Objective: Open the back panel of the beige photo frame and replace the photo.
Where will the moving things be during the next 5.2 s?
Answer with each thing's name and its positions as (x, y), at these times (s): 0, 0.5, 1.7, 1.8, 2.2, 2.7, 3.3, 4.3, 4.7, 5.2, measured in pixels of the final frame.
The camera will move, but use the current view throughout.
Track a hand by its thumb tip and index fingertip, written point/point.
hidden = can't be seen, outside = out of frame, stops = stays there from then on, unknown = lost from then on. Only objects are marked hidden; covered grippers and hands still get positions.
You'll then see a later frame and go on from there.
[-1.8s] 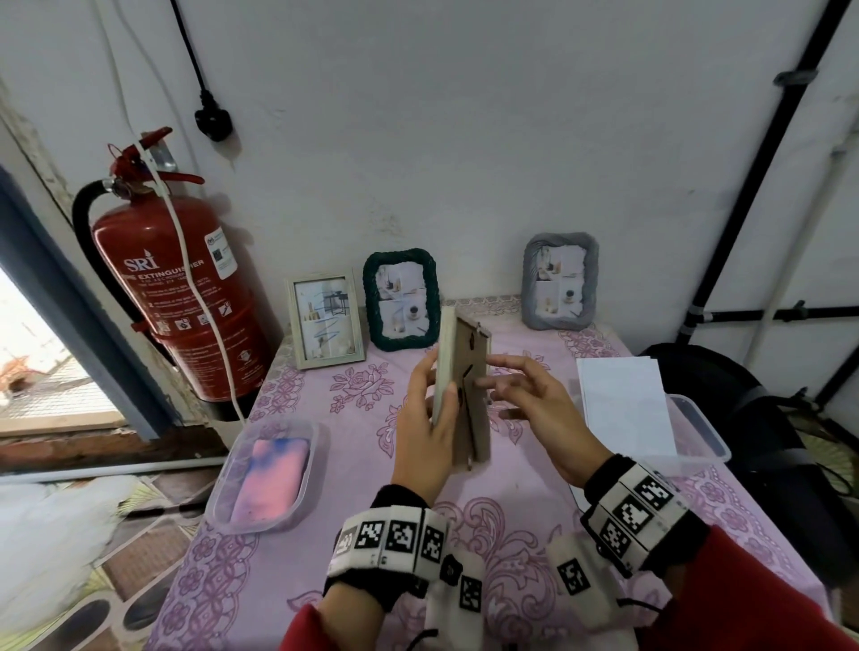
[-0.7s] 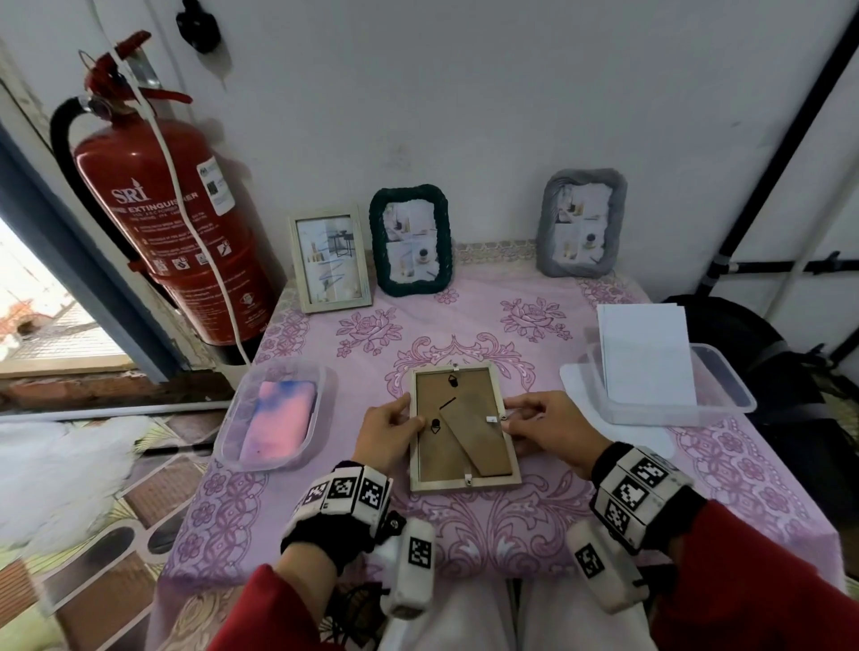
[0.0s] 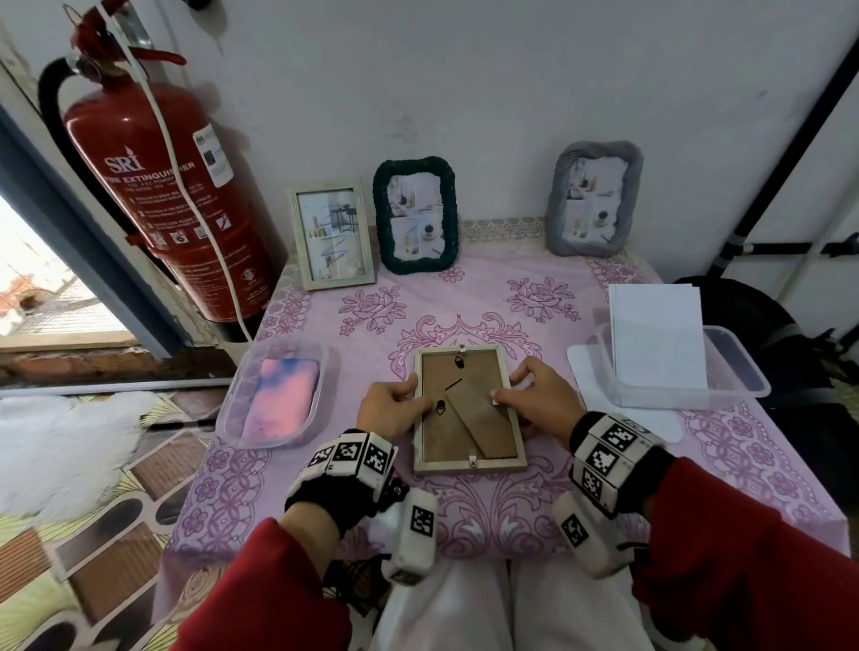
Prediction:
beige photo frame: (467, 408) (468, 408) (469, 408) (469, 407) (469, 407) (469, 408) (468, 407) (494, 411) (494, 407) (508, 402)
brown back panel with stand: (467, 407) (468, 407) (469, 407) (469, 406) (469, 406) (470, 407) (467, 406) (487, 398) (432, 385) (404, 398)
left hand: (429, 400)/(412, 377) (425, 409)/(414, 379) (460, 479)/(473, 436) (461, 478)/(471, 441) (458, 479)/(455, 462) (460, 476)/(457, 464) (435, 415)/(422, 375) (459, 411)/(446, 377) (401, 398)/(389, 363) (370, 405)/(366, 369)
right hand: (489, 388)/(513, 384) (497, 402)/(511, 381) (454, 356)/(464, 342) (457, 357)/(462, 344) (472, 355)/(467, 342) (474, 353)/(467, 343) (456, 401)/(474, 378) (476, 401)/(486, 372) (525, 402)/(524, 364) (542, 396)/(543, 364)

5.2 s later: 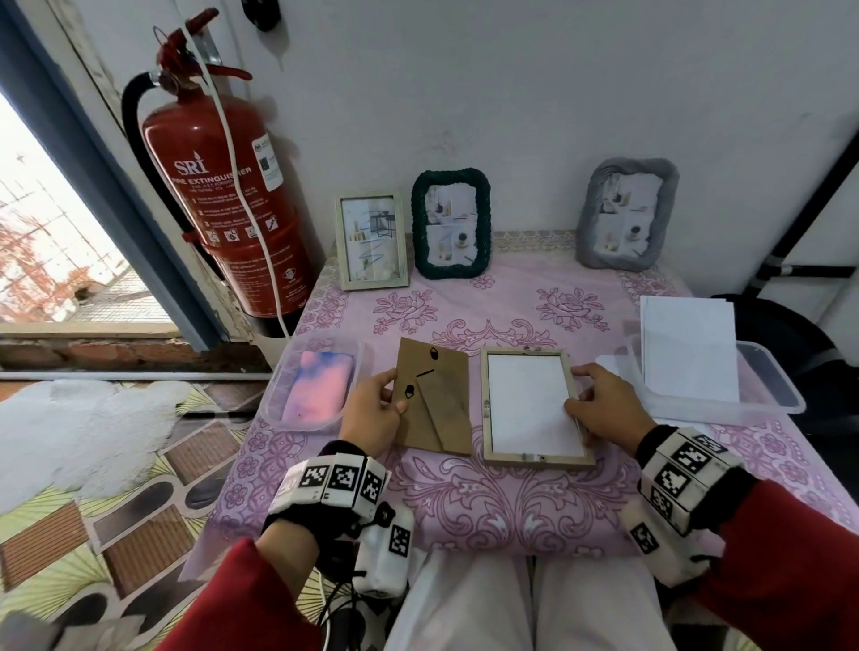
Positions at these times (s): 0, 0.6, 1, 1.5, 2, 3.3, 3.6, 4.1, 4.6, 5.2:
white-backed photo insert: (534, 404) (534, 404) (534, 404) (532, 403) (532, 405) (528, 389) (535, 379) (585, 388) (634, 406) (640, 420)
left hand: (401, 400)/(399, 365) (411, 409)/(408, 378) (506, 412)/(487, 357) (508, 451)/(498, 356) (513, 449)/(504, 362) (498, 377)/(490, 360) (503, 367)/(493, 355) (543, 381)/(545, 367) (593, 394)/(594, 379) (610, 379)/(604, 359)
right hand: (569, 402)/(571, 371) (569, 403)/(573, 373) (563, 403)/(565, 373) (560, 403)/(562, 374) (559, 404)/(563, 375) (558, 407)/(567, 374) (603, 388)/(591, 368) (698, 413)/(692, 411) (701, 411)/(702, 408) (722, 418)/(694, 415)

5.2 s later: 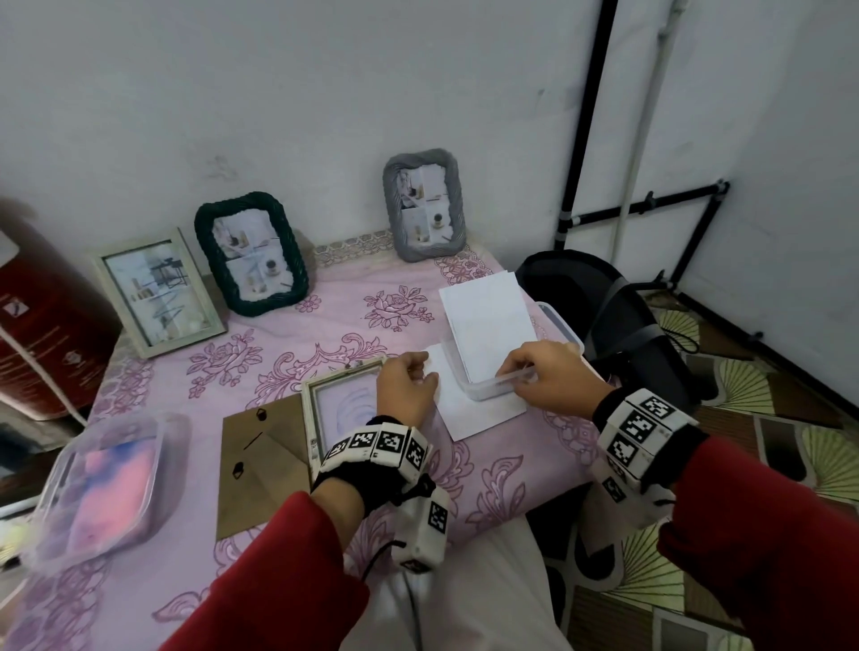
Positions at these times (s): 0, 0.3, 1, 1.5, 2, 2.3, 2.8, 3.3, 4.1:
dog photo with white back: (490, 326) (486, 326) (493, 321) (488, 294) (414, 296) (368, 342) (332, 395) (346, 420) (350, 428)
left hand: (431, 371)/(424, 353) (441, 343)/(440, 325) (460, 343)/(444, 316) (462, 323)/(449, 302) (384, 326)/(361, 270) (342, 365)/(315, 305) (320, 416)/(288, 356) (338, 446)/(305, 385) (338, 449)/(312, 404)
right hand: (520, 378)/(501, 382) (540, 335)/(514, 330) (521, 322)/(529, 310) (514, 295)/(520, 290) (440, 298)/(452, 257) (403, 335)/(406, 270) (379, 388)/(354, 315) (385, 409)/(365, 344) (381, 419)/(374, 374)

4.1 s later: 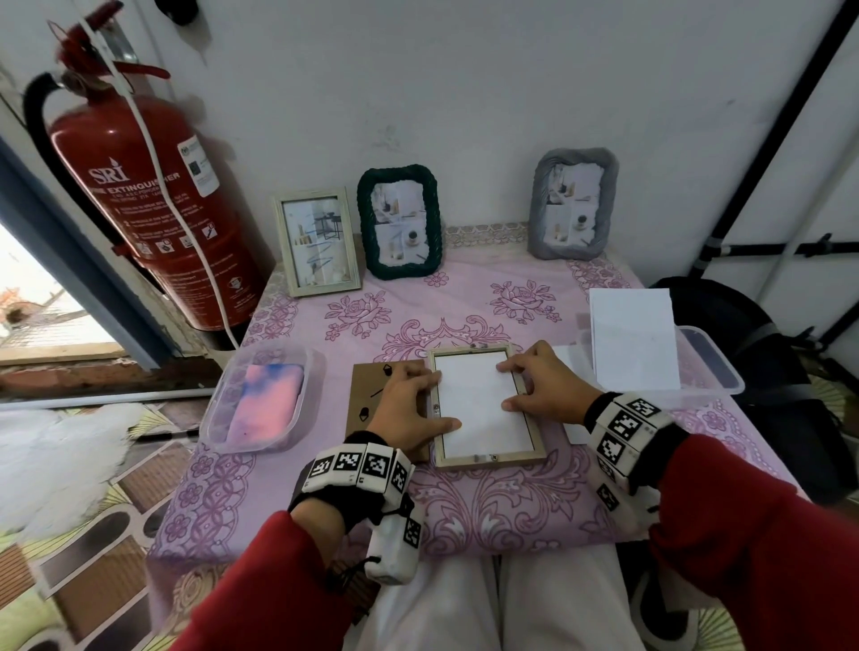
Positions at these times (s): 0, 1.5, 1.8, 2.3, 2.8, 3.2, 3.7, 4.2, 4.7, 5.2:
brown back panel with stand: (387, 409) (400, 397) (399, 378) (456, 392) (480, 401) stops
left hand: (456, 421)/(435, 372) (385, 364)/(379, 338) (371, 354)/(363, 327) (435, 383)/(415, 351) (465, 405)/(434, 366) (471, 418)/(443, 379) (430, 407)/(433, 376) (438, 407)/(435, 377) (444, 410)/(439, 375) (451, 408)/(438, 375)
right hand: (501, 405)/(498, 360) (519, 415)/(518, 365) (520, 413)/(518, 366) (521, 415)/(518, 367) (518, 415)/(518, 367) (517, 404)/(518, 367) (525, 400)/(517, 374) (523, 403)/(521, 375) (526, 411)/(518, 376) (516, 406)/(511, 388)

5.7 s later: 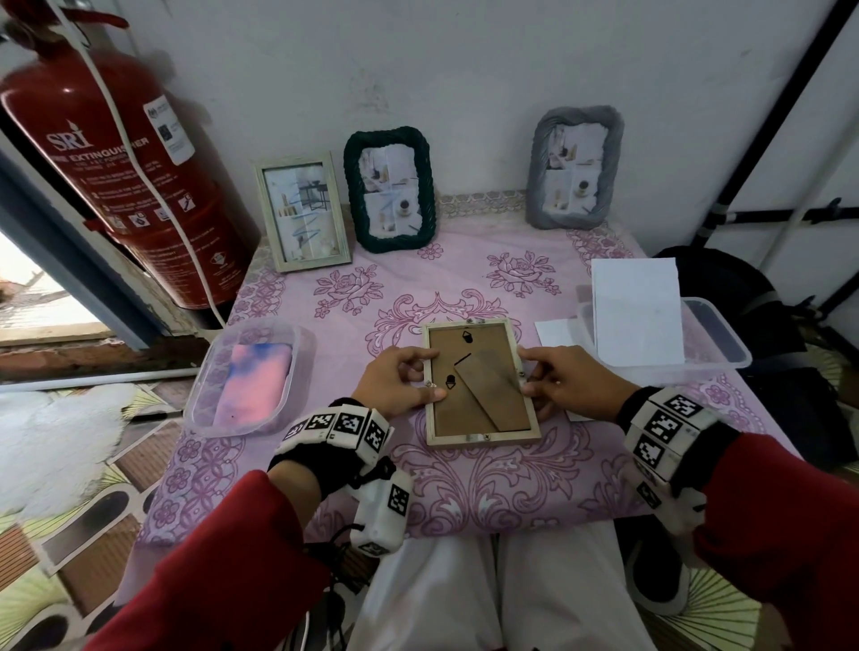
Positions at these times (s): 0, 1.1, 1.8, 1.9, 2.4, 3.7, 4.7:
beige photo frame: (479, 381) (479, 381) (481, 382) (479, 382) (479, 382) (480, 380) (479, 329)
brown back panel with stand: (479, 380) (479, 379) (481, 381) (479, 381) (479, 381) (479, 378) (482, 327)
left hand: (443, 391)/(435, 351) (437, 384)/(434, 351) (469, 442)/(422, 343) (469, 441)/(420, 342) (475, 417)/(423, 345) (452, 387)/(425, 346) (448, 364)/(433, 325)
right hand: (522, 386)/(511, 362) (507, 374)/(516, 353) (489, 340)/(481, 312) (493, 335)/(481, 318) (493, 330)/(478, 328) (506, 348)/(487, 327) (491, 319)/(488, 286)

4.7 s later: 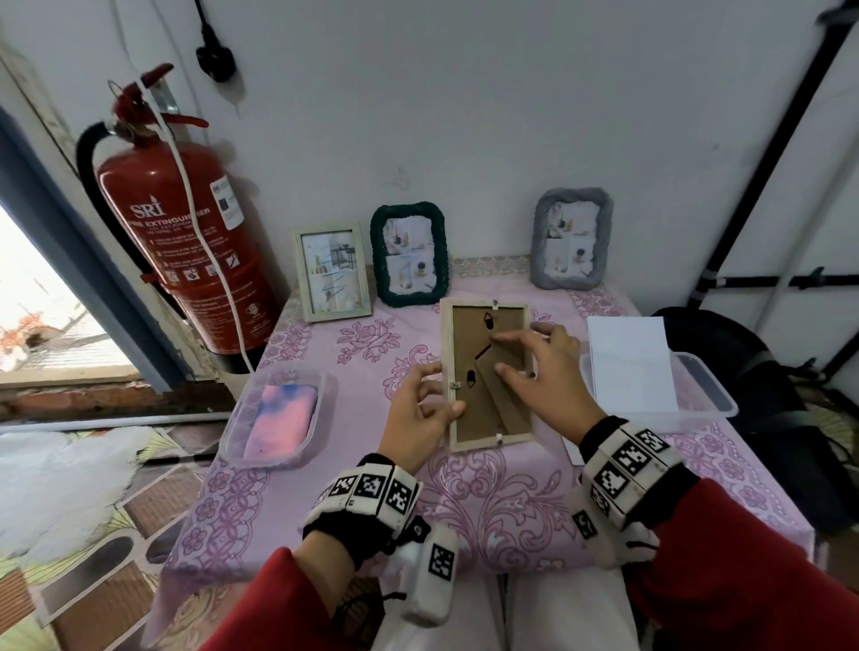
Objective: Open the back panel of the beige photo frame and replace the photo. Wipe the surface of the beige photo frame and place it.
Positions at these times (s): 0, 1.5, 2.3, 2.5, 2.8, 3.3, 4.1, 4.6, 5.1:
beige photo frame: (487, 375) (477, 364) (458, 408) (458, 414) (459, 422) stops
dog photo with white back: hidden (477, 364) (458, 408) (458, 414) (459, 421) (459, 420) (460, 420) (459, 419) (468, 421)
pink and blue cloth: (279, 421) (279, 421) (279, 421) (279, 421) (279, 421) (279, 421) (285, 420) (363, 355) (451, 418)
left hand: (460, 405)/(446, 370) (439, 364)/(424, 324) (431, 413)/(410, 371) (429, 420)/(414, 382) (431, 423)/(412, 389) (307, 395)/(312, 382) (290, 413)/(293, 409) (362, 349)/(370, 339) (461, 420)/(461, 404)
right hand: (498, 366)/(496, 337) (517, 331)/(518, 312) (480, 416)/(488, 365) (481, 423)/(486, 378) (480, 427)/(489, 370) (481, 428)/(487, 375) stops

